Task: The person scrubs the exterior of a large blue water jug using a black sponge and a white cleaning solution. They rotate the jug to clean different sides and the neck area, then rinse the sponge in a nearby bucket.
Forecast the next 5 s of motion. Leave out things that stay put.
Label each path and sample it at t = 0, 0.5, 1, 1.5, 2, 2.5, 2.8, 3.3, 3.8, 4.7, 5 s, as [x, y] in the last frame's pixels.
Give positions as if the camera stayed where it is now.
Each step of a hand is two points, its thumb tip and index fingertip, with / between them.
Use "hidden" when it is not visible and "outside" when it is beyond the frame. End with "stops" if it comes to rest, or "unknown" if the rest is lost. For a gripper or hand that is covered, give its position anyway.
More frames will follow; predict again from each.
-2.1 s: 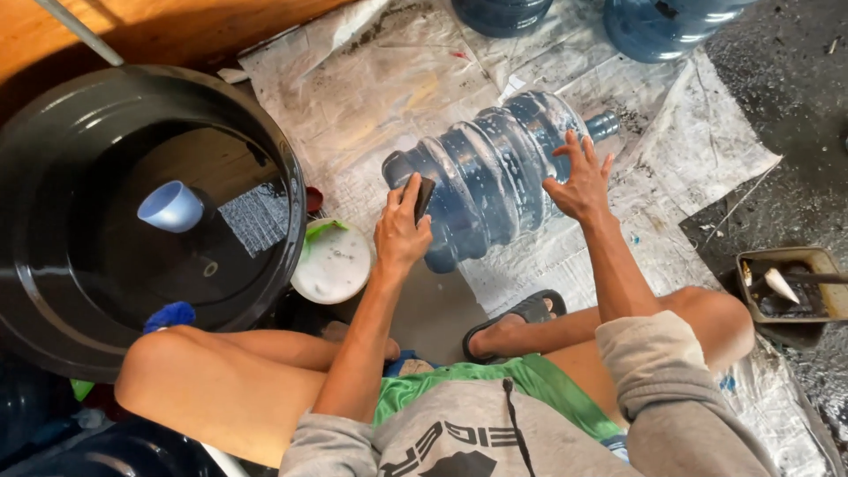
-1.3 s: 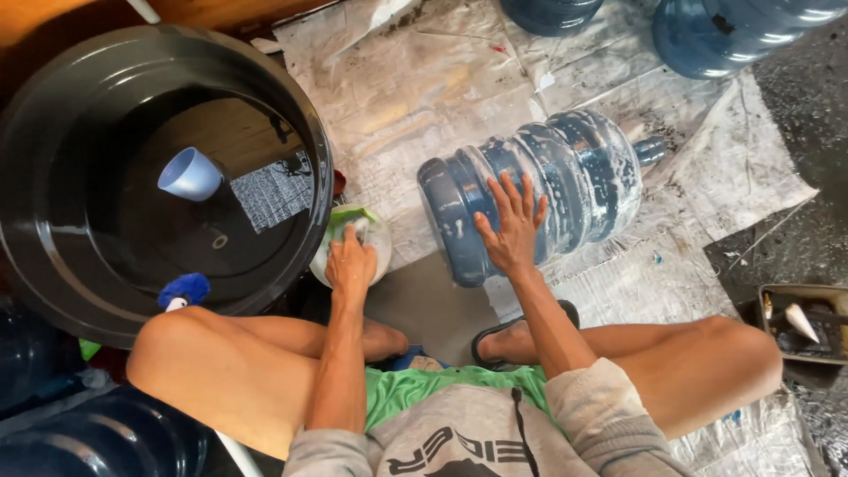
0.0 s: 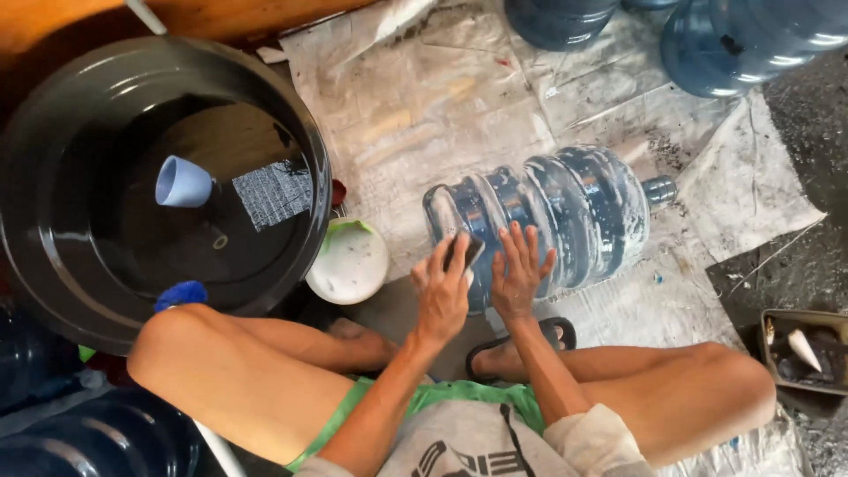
large blue water jug with red label: [541, 225] [545, 232] [548, 243] [554, 243] [547, 250] [543, 245] [541, 236] [542, 225] [541, 215] [522, 174] [527, 175]
black sponge: [464, 252] [449, 249] [448, 195] [473, 230] [432, 199] [445, 238] [450, 240] [477, 283] [460, 241] [425, 132] [422, 140]
left hand: [466, 275]/[466, 237] [447, 271]/[448, 238] [437, 210]/[449, 186] [465, 244]/[483, 227] [428, 210]/[433, 191] [447, 262]/[440, 234] [451, 261]/[452, 236] [472, 297]/[488, 281] [453, 263]/[465, 239] [443, 154]/[413, 119] [445, 157]/[409, 127]
right hand: [497, 250]/[501, 229] [483, 227]/[496, 197] [496, 251]/[504, 223] [499, 258]/[509, 231] [501, 264]/[509, 235] [496, 252]/[504, 224] [493, 227]/[495, 204] [490, 199]/[488, 185] [498, 190]/[491, 171] [540, 426]/[527, 405] [511, 429]/[534, 448]

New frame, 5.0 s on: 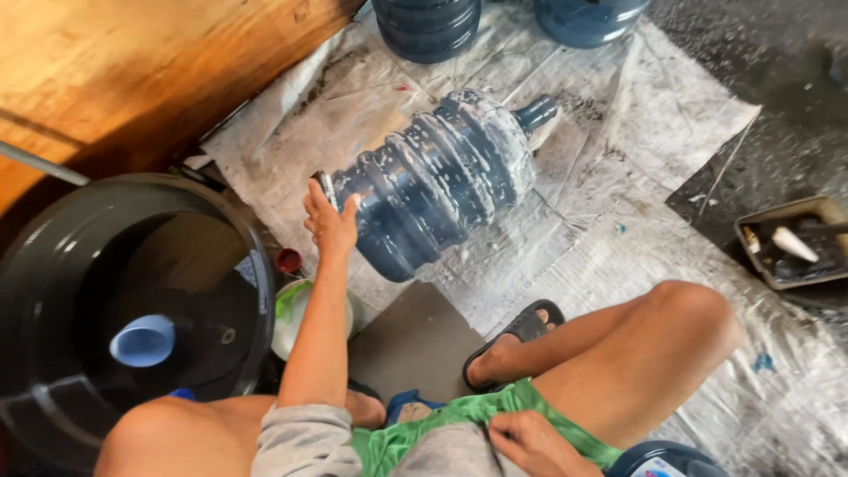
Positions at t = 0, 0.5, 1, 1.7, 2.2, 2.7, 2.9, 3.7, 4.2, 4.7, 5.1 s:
large blue water jug with red label: [435, 183] [439, 185] [451, 204] [459, 190] [406, 184] [400, 186] [399, 191] [412, 175] [414, 179] [403, 180] [405, 186]
black sponge: [325, 188] [328, 207] [351, 205] [372, 236] [354, 265] [354, 270] [424, 256] [433, 255] [515, 239] [492, 228] [492, 255]
left hand: [351, 196]/[310, 182] [364, 209]/[311, 202] [393, 255]/[342, 186] [384, 234]/[363, 230] [367, 282]/[358, 274] [365, 280]/[342, 265] [433, 269]/[409, 239] [441, 274]/[432, 239] [419, 230]/[421, 202] [415, 239]/[410, 211] [419, 237]/[413, 210]
right hand: [485, 433]/[512, 445] [459, 381]/[457, 362] [468, 268]/[455, 286] [502, 255]/[502, 248] [442, 283]/[453, 232] [436, 281]/[450, 234] [438, 277]/[450, 234] [423, 284]/[441, 232] [496, 234]/[530, 236] [468, 248]/[517, 212] [469, 270]/[516, 247]

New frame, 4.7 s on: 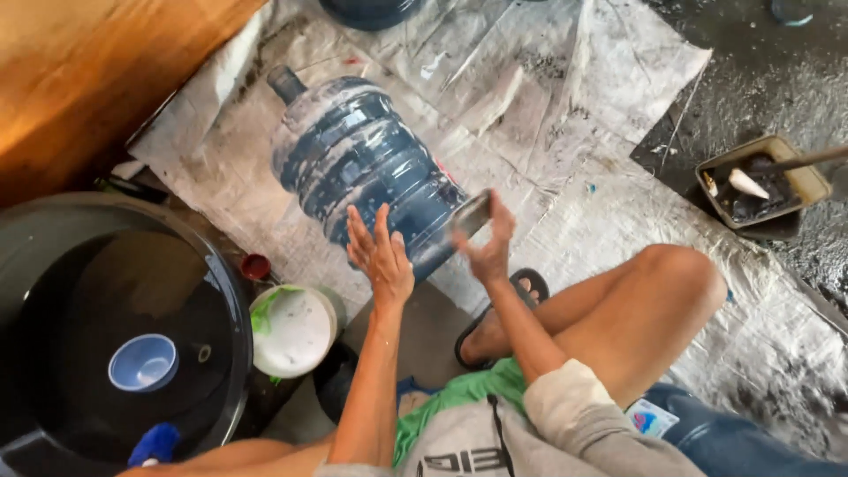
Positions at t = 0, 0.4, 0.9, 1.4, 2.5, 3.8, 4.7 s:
large blue water jug with red label: [371, 175] [374, 181] [375, 185] [355, 199] [340, 206] [330, 212] [329, 217]
black sponge: [472, 213] [473, 240] [466, 256] [473, 236] [445, 238] [464, 215] [443, 224]
left hand: [393, 235]/[383, 207] [397, 234]/[387, 206] [397, 236]/[384, 208] [366, 266]/[353, 246] [385, 260]/[352, 234] [378, 267]/[346, 241] [397, 233]/[377, 206]
right hand: [449, 238]/[495, 193] [451, 258]/[496, 228] [438, 276]/[491, 238] [459, 244]/[490, 225] [426, 268]/[455, 211] [456, 223]/[471, 203] [429, 243]/[454, 199]

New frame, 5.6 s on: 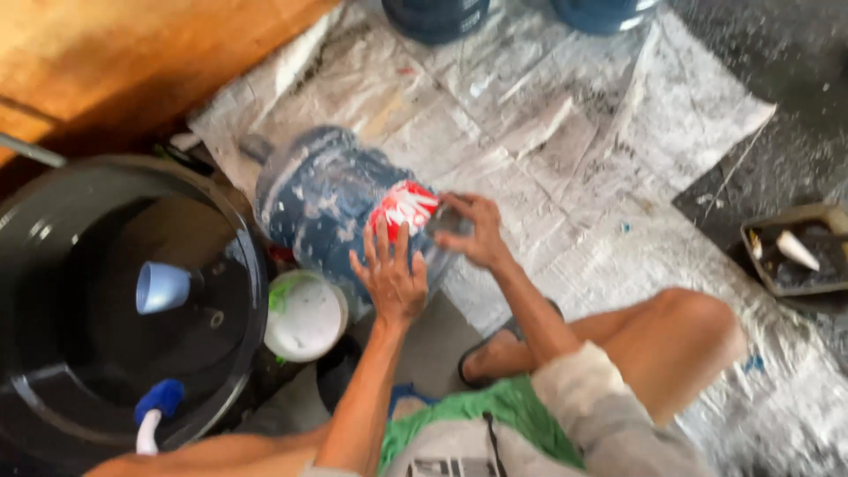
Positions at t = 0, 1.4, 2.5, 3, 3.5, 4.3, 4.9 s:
large blue water jug with red label: [355, 215] [356, 217] [397, 181] [394, 189] [382, 198] [372, 198] [365, 206]
black sponge: [450, 219] [487, 240] [493, 235] [494, 244] [458, 279] [490, 220] [483, 234]
left hand: [418, 256]/[406, 226] [397, 279]/[369, 244] [432, 247]/[419, 215] [414, 259]/[404, 227] [395, 268]/[383, 237] [409, 248]/[398, 215] [388, 264]/[376, 235]
right hand: [437, 245]/[444, 200] [498, 228]/[484, 229] [477, 250]/[505, 217] [471, 257]/[510, 233] [428, 303]/[470, 264] [480, 232]/[502, 208] [469, 243]/[491, 218]

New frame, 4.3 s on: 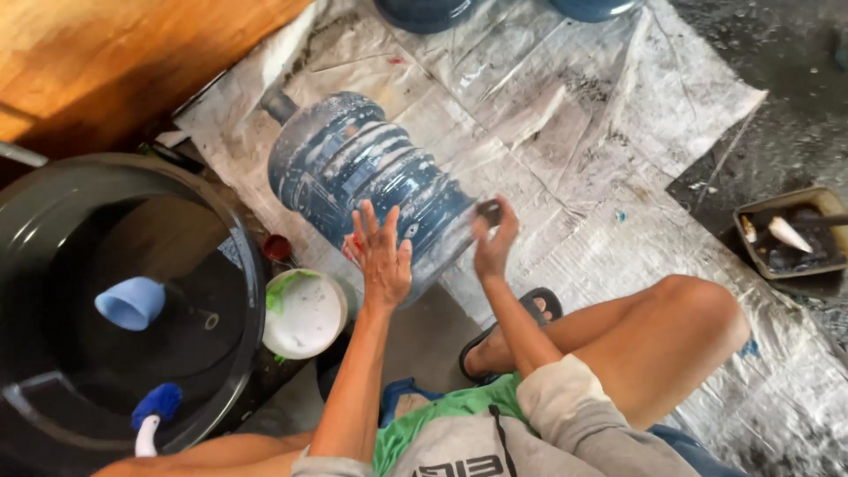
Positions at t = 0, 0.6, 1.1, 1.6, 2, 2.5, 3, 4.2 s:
large blue water jug with red label: [368, 191] [361, 200] [348, 204] [351, 214] [346, 209] [337, 207] [334, 200] [394, 200]
black sponge: [488, 213] [481, 228] [461, 210] [476, 233] [471, 253] [470, 223] [408, 186] [481, 202]
left hand: [406, 242]/[394, 208] [385, 258]/[373, 229] [373, 262]/[351, 244] [374, 265]/[353, 250] [373, 267]/[352, 251] [365, 268]/[341, 250] [385, 256]/[345, 242] [466, 269]/[400, 230]
right hand: [478, 225]/[500, 201] [467, 237]/[488, 211] [449, 220]/[468, 193] [468, 240]/[483, 219] [479, 236]/[477, 238] [474, 218]/[484, 215] [385, 213]/[411, 166] [453, 215]/[473, 182]

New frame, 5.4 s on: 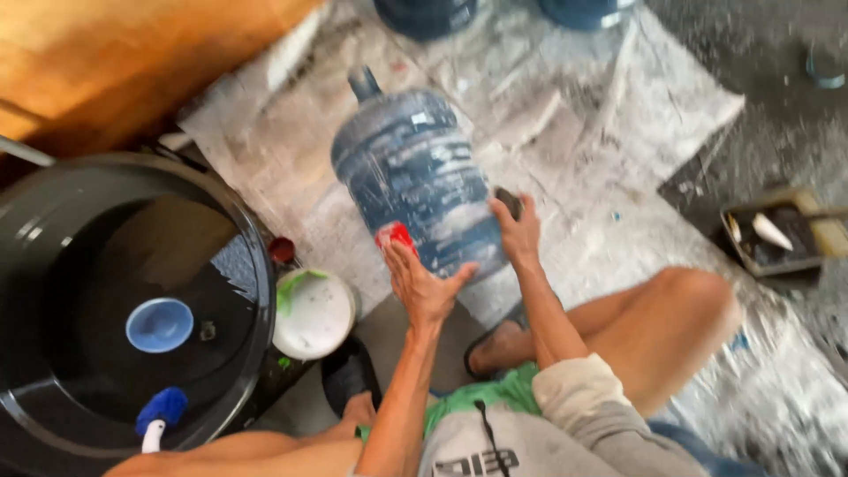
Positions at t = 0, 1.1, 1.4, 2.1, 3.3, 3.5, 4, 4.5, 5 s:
large blue water jug with red label: [419, 188] [396, 203] [389, 209] [401, 200] [445, 175] [448, 175] [463, 166] stops
black sponge: [507, 203] [475, 223] [459, 230] [493, 230] [521, 211] [499, 218] [542, 206] stops
left hand: [476, 269]/[395, 242] [426, 269]/[362, 239] [402, 273]/[349, 247] [394, 259]/[366, 236] [453, 250]/[438, 226] [446, 256]/[424, 236] [457, 238]/[454, 219] [464, 225]/[464, 226] [462, 213]/[460, 216]
right hand: [490, 201]/[517, 194] [461, 233]/[474, 205] [444, 247]/[459, 211] [478, 230]/[494, 223] [504, 218]/[532, 198] [465, 244]/[500, 200] [529, 207]/[555, 192] [527, 208]/[553, 191] [523, 214]/[547, 192]

